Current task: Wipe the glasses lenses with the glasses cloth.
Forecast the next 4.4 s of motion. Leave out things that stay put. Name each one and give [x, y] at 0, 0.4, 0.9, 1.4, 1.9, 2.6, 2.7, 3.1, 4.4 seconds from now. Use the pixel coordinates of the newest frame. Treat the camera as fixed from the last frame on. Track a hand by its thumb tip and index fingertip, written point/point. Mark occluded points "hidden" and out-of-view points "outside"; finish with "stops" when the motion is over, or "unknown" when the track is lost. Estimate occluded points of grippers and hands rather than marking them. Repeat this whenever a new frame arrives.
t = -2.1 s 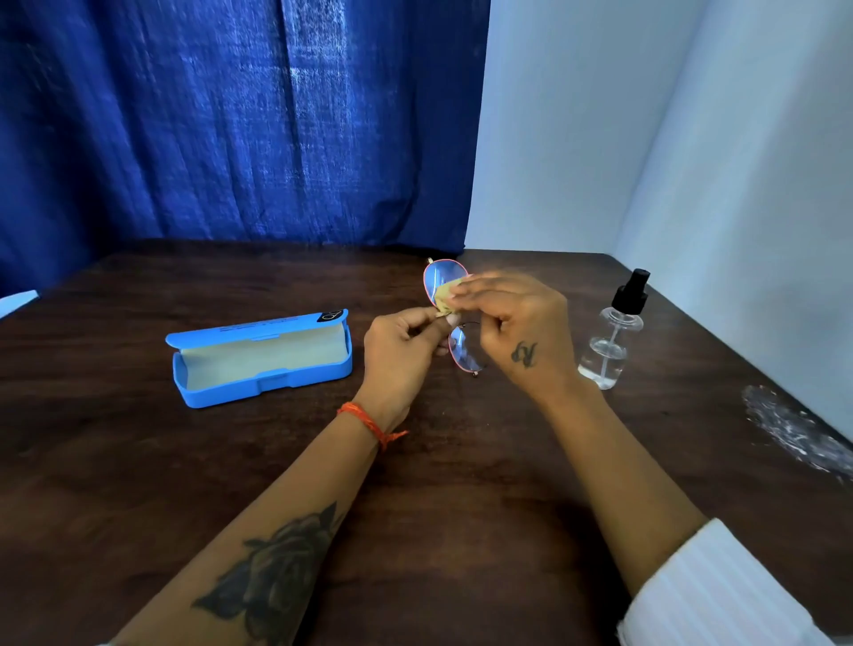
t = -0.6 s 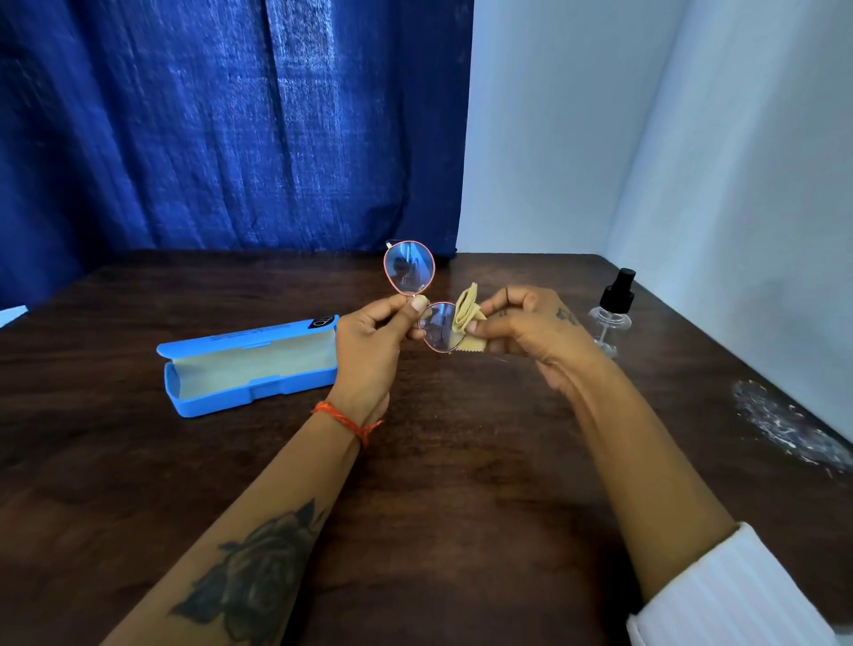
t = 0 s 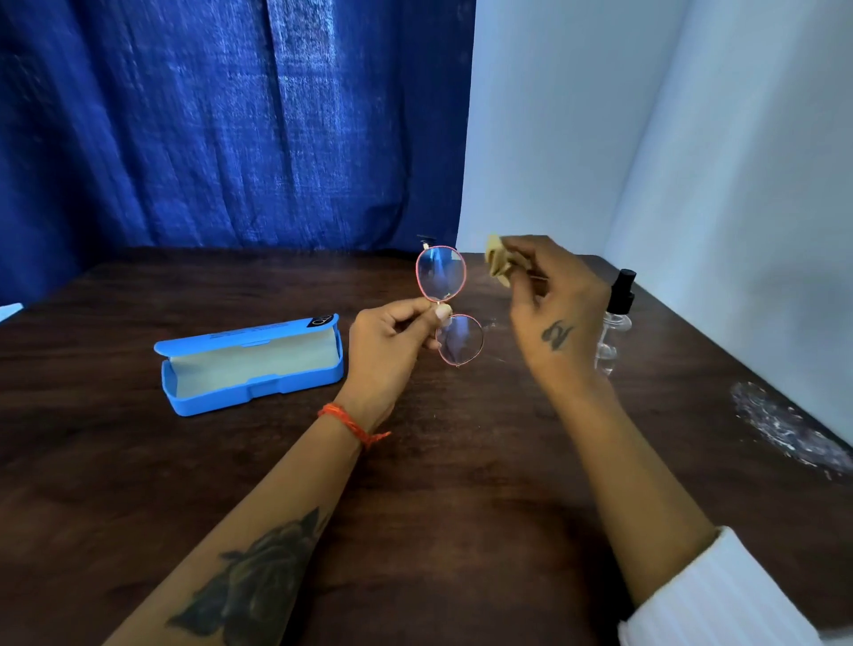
pink round-framed glasses: [449, 305] [461, 314] [456, 314] [456, 325] [429, 295] [417, 284] [412, 284] [399, 276] [381, 277]
yellow glasses cloth: [500, 258] [476, 272] [455, 265] [453, 283] [463, 305] [443, 340] [458, 331] [470, 331] [483, 341]
left hand: [443, 305]/[451, 306] [454, 316]/[460, 305] [452, 318]/[449, 311] [455, 323]/[449, 316] [431, 301]/[432, 293] [418, 290]/[423, 303] [412, 288]/[419, 295] [397, 282]/[403, 279] [372, 281]/[382, 277]
right hand: [517, 264]/[502, 243] [492, 272]/[478, 257] [500, 261]/[467, 245] [471, 284]/[458, 279] [481, 308]/[466, 293] [458, 348]/[456, 338] [468, 335]/[470, 330] [463, 341]/[458, 307] [490, 353]/[484, 329]

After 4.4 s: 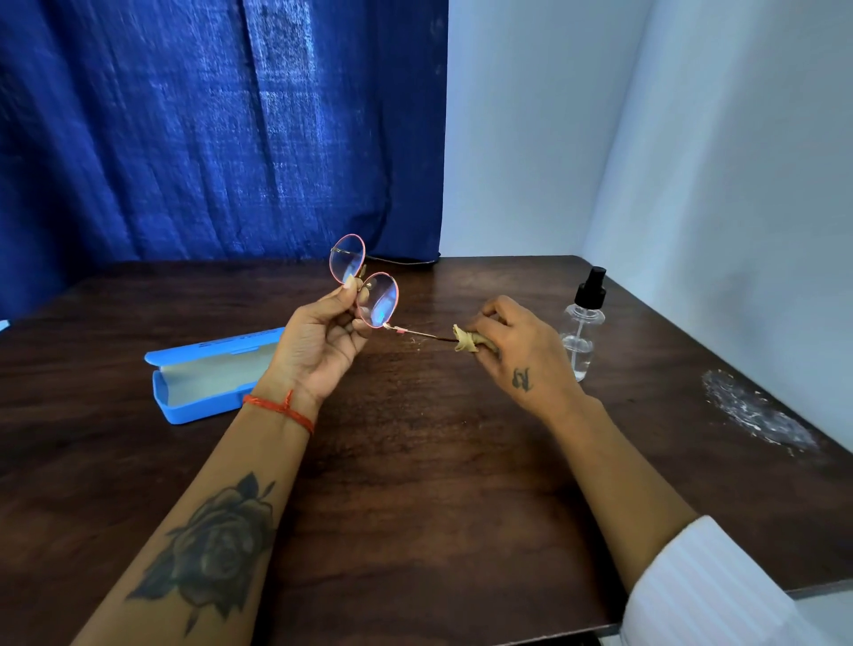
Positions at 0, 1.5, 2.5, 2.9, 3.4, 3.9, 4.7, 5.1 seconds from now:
pink round-framed glasses: [365, 281] [391, 311] [398, 301] [393, 292] [406, 302] [424, 336] [454, 364] [461, 355]
yellow glasses cloth: [467, 340] [455, 287] [447, 436] stops
left hand: [357, 285]/[366, 280] [385, 321]/[398, 325] [394, 303]/[402, 301] [393, 299]/[405, 297] [395, 298]/[401, 284] [372, 289]/[387, 284] [421, 353]/[427, 344] [421, 363]/[436, 357]
right hand: [474, 351]/[467, 328] [460, 290]/[454, 273] [470, 428]/[437, 427] [468, 324]/[465, 322] [458, 321]/[460, 312] [477, 315]/[479, 285] [506, 300]/[477, 341] [487, 359]/[487, 353]

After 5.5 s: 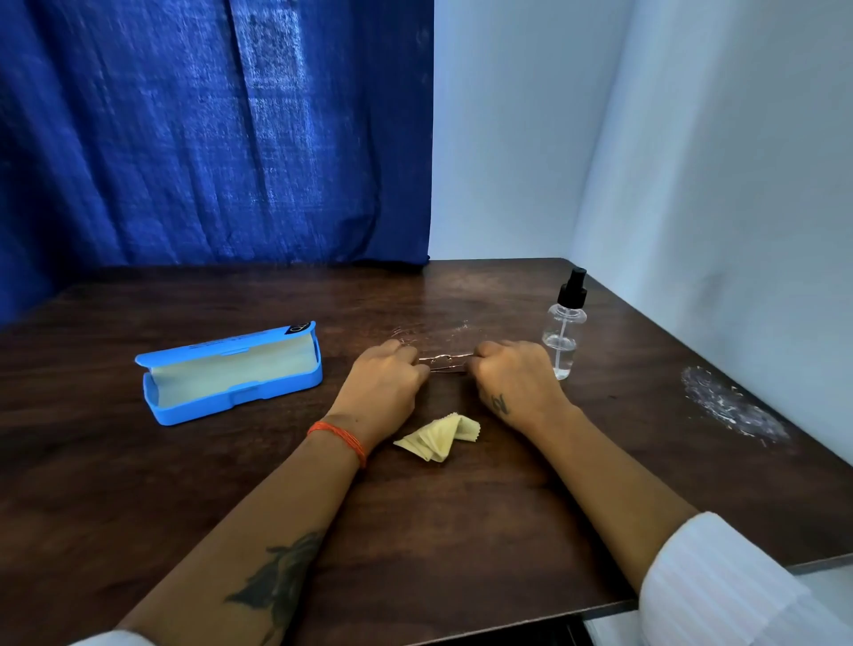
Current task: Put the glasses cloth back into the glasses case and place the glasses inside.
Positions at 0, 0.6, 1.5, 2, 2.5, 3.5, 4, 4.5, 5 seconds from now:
pink round-framed glasses: [446, 361] [439, 362] [429, 367] stops
yellow glasses cloth: [439, 437] [439, 437] [441, 417] [423, 441] [432, 427] [386, 400] [391, 468] [385, 456] [390, 465]
left hand: [415, 367]/[425, 363] [431, 387]/[422, 342] [417, 404]/[409, 382] [415, 401]/[415, 380] [410, 397]/[427, 385] [347, 406]/[348, 385] [308, 513]/[321, 503] [313, 477]/[295, 469] [326, 479]/[316, 478]
right hand: [493, 390]/[490, 388] [460, 357]/[454, 347] [446, 397]/[459, 409] [429, 408]/[417, 379] [449, 377]/[460, 387] [455, 355]/[458, 370] [495, 481]/[474, 483] [464, 426]/[458, 431] [442, 454]/[444, 449]

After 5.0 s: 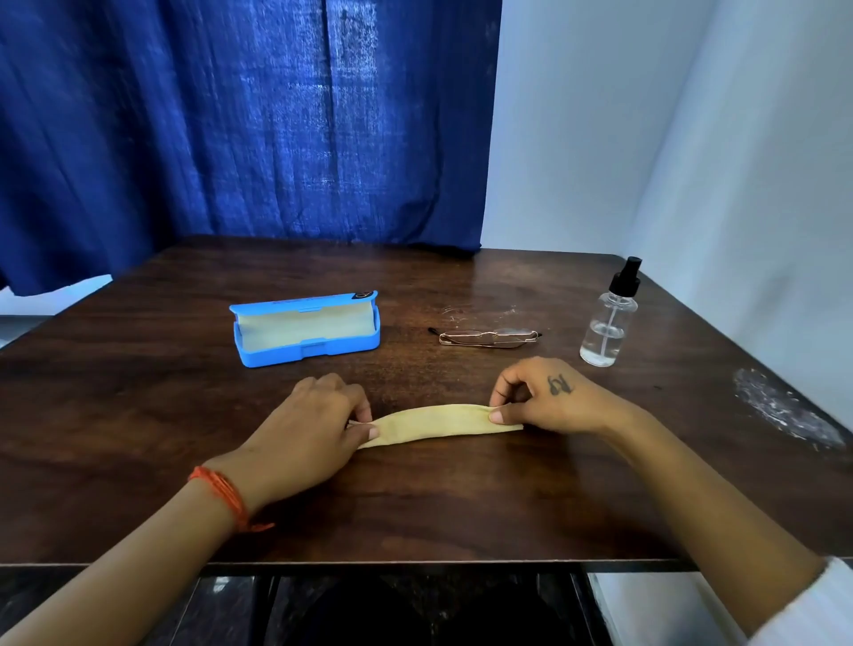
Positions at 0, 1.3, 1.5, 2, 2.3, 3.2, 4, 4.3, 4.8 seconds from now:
pink round-framed glasses: [486, 338] [486, 338] [486, 338] [486, 338] [486, 338] [486, 338] [486, 338] [471, 336] [446, 325]
yellow glasses cloth: [437, 422] [301, 327] [301, 329] [295, 327] [303, 330] stops
blue plastic glasses case: [307, 329] [307, 329] [307, 329] [307, 329] [307, 329] [306, 323] [318, 325] [325, 326] [326, 325]
left hand: [383, 423]/[375, 420] [252, 337]/[239, 331] [253, 334]/[243, 330] [239, 331]/[241, 329] [309, 364]/[302, 329] [278, 306]/[271, 277] [284, 295]/[276, 293] [292, 305]/[287, 296] [294, 304]/[289, 296]
right hand: [487, 417]/[489, 413] [372, 322]/[370, 319] [375, 320]/[365, 318] [312, 358]/[322, 324] [309, 360]/[322, 329] [279, 402]/[290, 342] [482, 332]/[476, 310] [488, 338]/[489, 336] [461, 327]/[459, 321]

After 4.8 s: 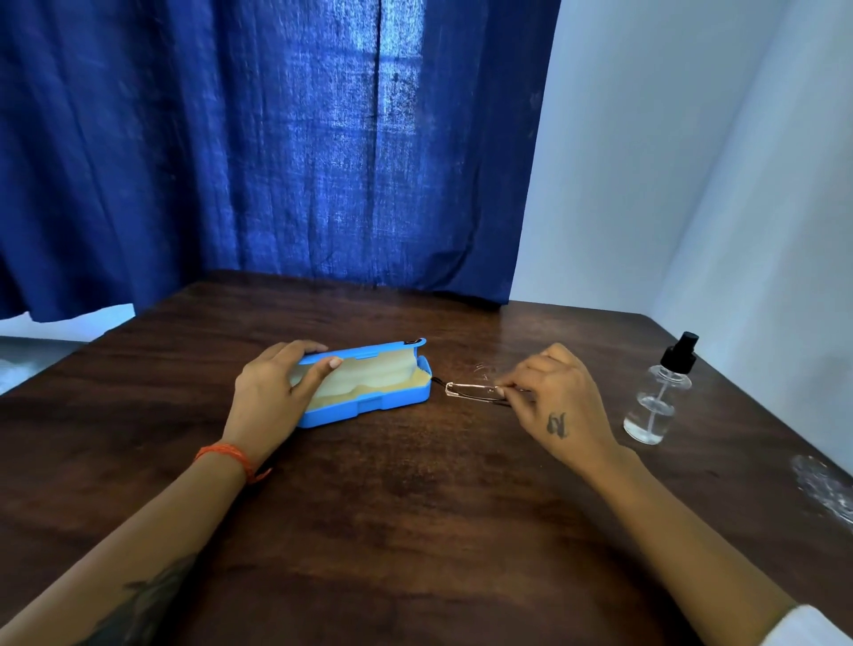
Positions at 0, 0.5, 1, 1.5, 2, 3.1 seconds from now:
pink round-framed glasses: [490, 393] [358, 380] [347, 398] [362, 394] hidden hidden
blue plastic glasses case: [361, 382] [354, 385] [350, 387] [362, 391] [365, 394] [498, 399]
left hand: [330, 359]/[324, 348] [327, 354]/[325, 348] [330, 357]/[327, 351] [318, 350]/[329, 368] [337, 399]/[346, 373] [482, 407]/[460, 355]
right hand: [502, 392]/[501, 386] [381, 370]/[379, 373] [370, 380]/[351, 378] [413, 350]/[406, 327] [413, 380]/[411, 358] [526, 407]/[559, 374]

